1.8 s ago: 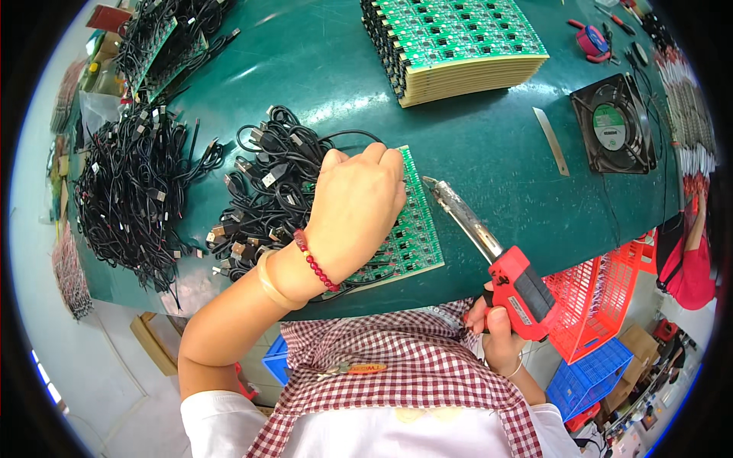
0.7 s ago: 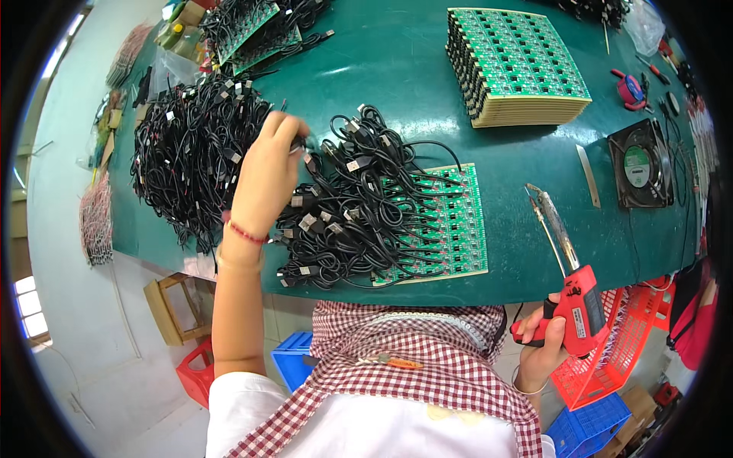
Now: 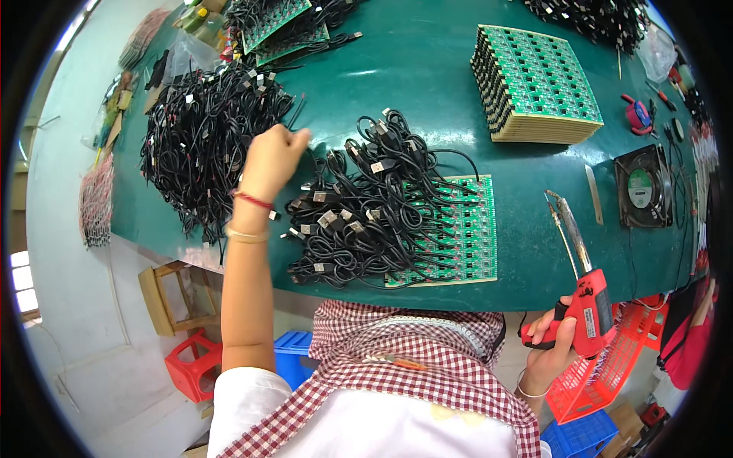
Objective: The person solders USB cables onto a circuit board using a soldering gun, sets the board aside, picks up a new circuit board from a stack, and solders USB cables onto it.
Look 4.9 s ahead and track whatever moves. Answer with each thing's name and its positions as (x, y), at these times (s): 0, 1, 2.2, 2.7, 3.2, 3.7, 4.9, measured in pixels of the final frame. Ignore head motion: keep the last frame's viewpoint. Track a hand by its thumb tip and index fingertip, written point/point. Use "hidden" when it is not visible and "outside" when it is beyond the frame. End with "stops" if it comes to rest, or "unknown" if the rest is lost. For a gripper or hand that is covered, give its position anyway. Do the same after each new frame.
red soldering gun: (589, 284) (588, 290) (533, 288) (554, 292) (536, 299) (531, 302) (579, 296)
black USB cable: (302, 160) (391, 185) (407, 197) (406, 197) (406, 197) (406, 198) hidden
left hand: (297, 139)/(288, 145) (464, 208)/(473, 199) (467, 212)/(465, 208) (468, 211)/(467, 208) (470, 213)/(467, 210) (471, 213)/(468, 210) (333, 99)/(328, 97)
right hand: (571, 318)/(566, 296) (571, 323)/(563, 300) (523, 323)/(512, 322) (547, 335)/(533, 307) (525, 337)/(517, 317) (519, 338)/(505, 330) (564, 329)/(556, 306)

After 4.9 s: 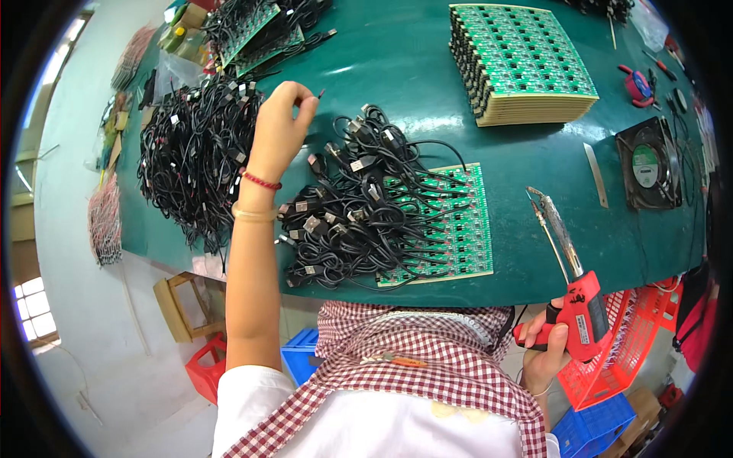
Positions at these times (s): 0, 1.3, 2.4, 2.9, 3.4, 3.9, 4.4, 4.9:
red soldering gun: (582, 287) (546, 294) (541, 297) (532, 304) (538, 304) (532, 303) (558, 301) (579, 291)
black USB cable: (298, 112) (379, 207) (377, 209) (378, 206) (382, 207) (385, 207) (395, 211) (391, 220)
left hand: (312, 101)/(307, 99) (458, 213)/(461, 209) (457, 213)/(456, 211) (458, 214)/(460, 213) (460, 209)/(463, 209) (461, 207)/(464, 207) (466, 208)/(466, 208) (271, 115)/(269, 111)
right hand: (565, 324)/(557, 298) (527, 334)/(526, 309) (522, 337)/(522, 310) (514, 342)/(512, 322) (517, 343)/(515, 319) (510, 341)/(510, 317) (537, 339)/(535, 311) (563, 326)/(558, 299)

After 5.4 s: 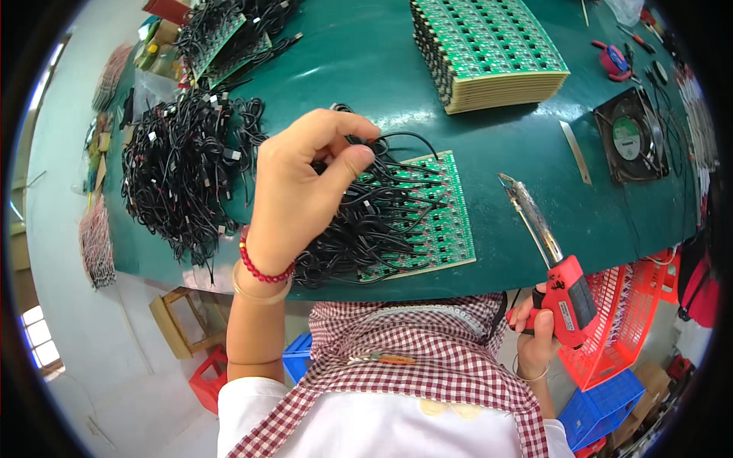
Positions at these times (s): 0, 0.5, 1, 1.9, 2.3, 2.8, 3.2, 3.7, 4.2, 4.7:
red soldering gun: (564, 273) (565, 276) (563, 276) (520, 290) (525, 292) (530, 295) (523, 300) (533, 300) (554, 292) (557, 284)
black USB cable: (332, 160) (411, 197) (423, 215) (375, 217) (374, 219) (371, 218) (372, 216) (376, 217) (403, 243) (403, 243)
left hand: (363, 158)/(366, 136) (435, 191)/(445, 178) (445, 220)/(446, 200) (439, 217)/(438, 211) (439, 216)/(437, 213) (440, 216)/(438, 214) (442, 216)/(440, 211) (444, 214)/(443, 212) (394, 176)/(405, 172) (283, 131)/(283, 121)
right hand: (546, 313)/(541, 284) (546, 315)/(540, 288) (545, 315)/(539, 288) (501, 328)/(498, 327) (505, 329)/(502, 328) (508, 332)/(504, 332) (507, 335)/(500, 325) (515, 335)/(503, 334) (540, 328)/(535, 303) (543, 321)/(537, 294)

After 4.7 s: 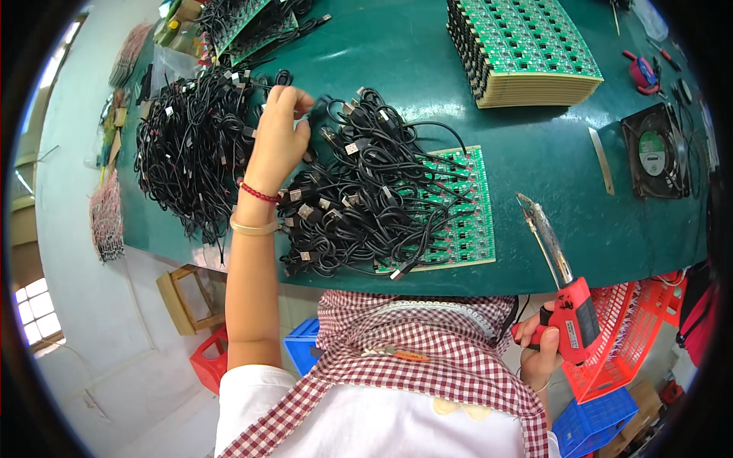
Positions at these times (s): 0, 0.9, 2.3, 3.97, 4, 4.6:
red soldering gun: (572, 293) (577, 288) (578, 291) (535, 303) (537, 304) (545, 310)
black USB cable: (307, 120) (337, 100) (406, 214) (399, 226) stops
left hand: (305, 113)/(306, 103) (366, 98)/(369, 83) (476, 218)/(480, 214) (462, 222)/(462, 220) (462, 222)/(462, 220) (467, 217)/(464, 217)
right hand: (554, 329)/(550, 302) (557, 324)/(552, 297) (557, 328)/(551, 301) (515, 338)/(512, 337) (516, 338)/(513, 337) (523, 346)/(520, 331)

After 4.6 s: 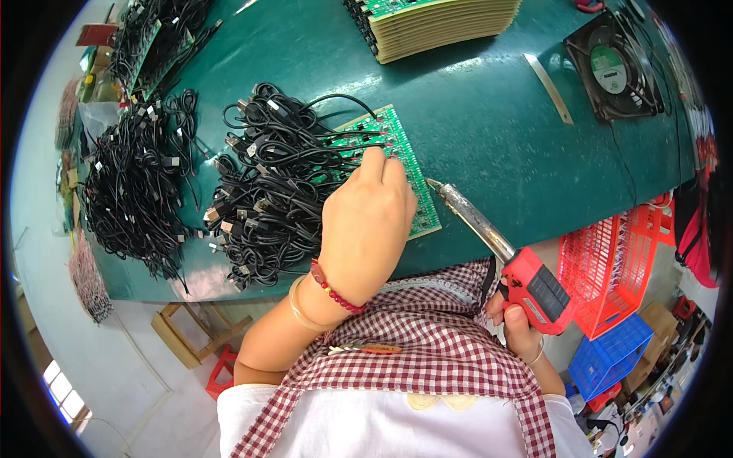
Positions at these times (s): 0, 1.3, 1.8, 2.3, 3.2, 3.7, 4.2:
red soldering gun: (521, 266) (548, 252) (522, 264) (505, 268) (550, 253) (551, 246) (548, 251)
black USB cable: hidden hidden hidden hidden (199, 146) (176, 137) (207, 144)
left hand: (401, 185)/(397, 186) (403, 183)/(399, 182) (400, 193)/(395, 189) (399, 189)/(397, 186) (351, 150)/(354, 141) (200, 117)/(203, 108) (257, 110)/(262, 78)
right hand: (503, 311)/(499, 292) (532, 299)/(520, 276) (508, 307)/(493, 308) (495, 310)/(482, 312) (535, 297)/(526, 267) (540, 291)/(528, 258) (534, 295)/(524, 263)

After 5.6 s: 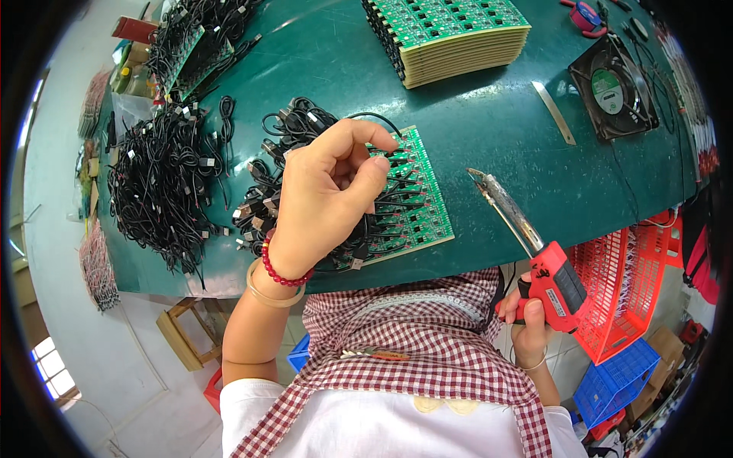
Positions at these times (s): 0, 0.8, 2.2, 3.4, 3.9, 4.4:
red soldering gun: (547, 259) (548, 257) (532, 261) (530, 283) (519, 279) (529, 281)
black USB cable: (355, 177) (363, 189) (363, 190) (347, 235) stops
left hand: (379, 161)/(386, 149) (375, 158)/(380, 147) (393, 165)/(388, 159) (418, 215)/(416, 212) stops
right hand: (533, 302)/(525, 276) (534, 300)/(525, 274) (508, 319)/(498, 273) (514, 323)/(509, 315) (504, 320)/(503, 318) (510, 323)/(506, 318)

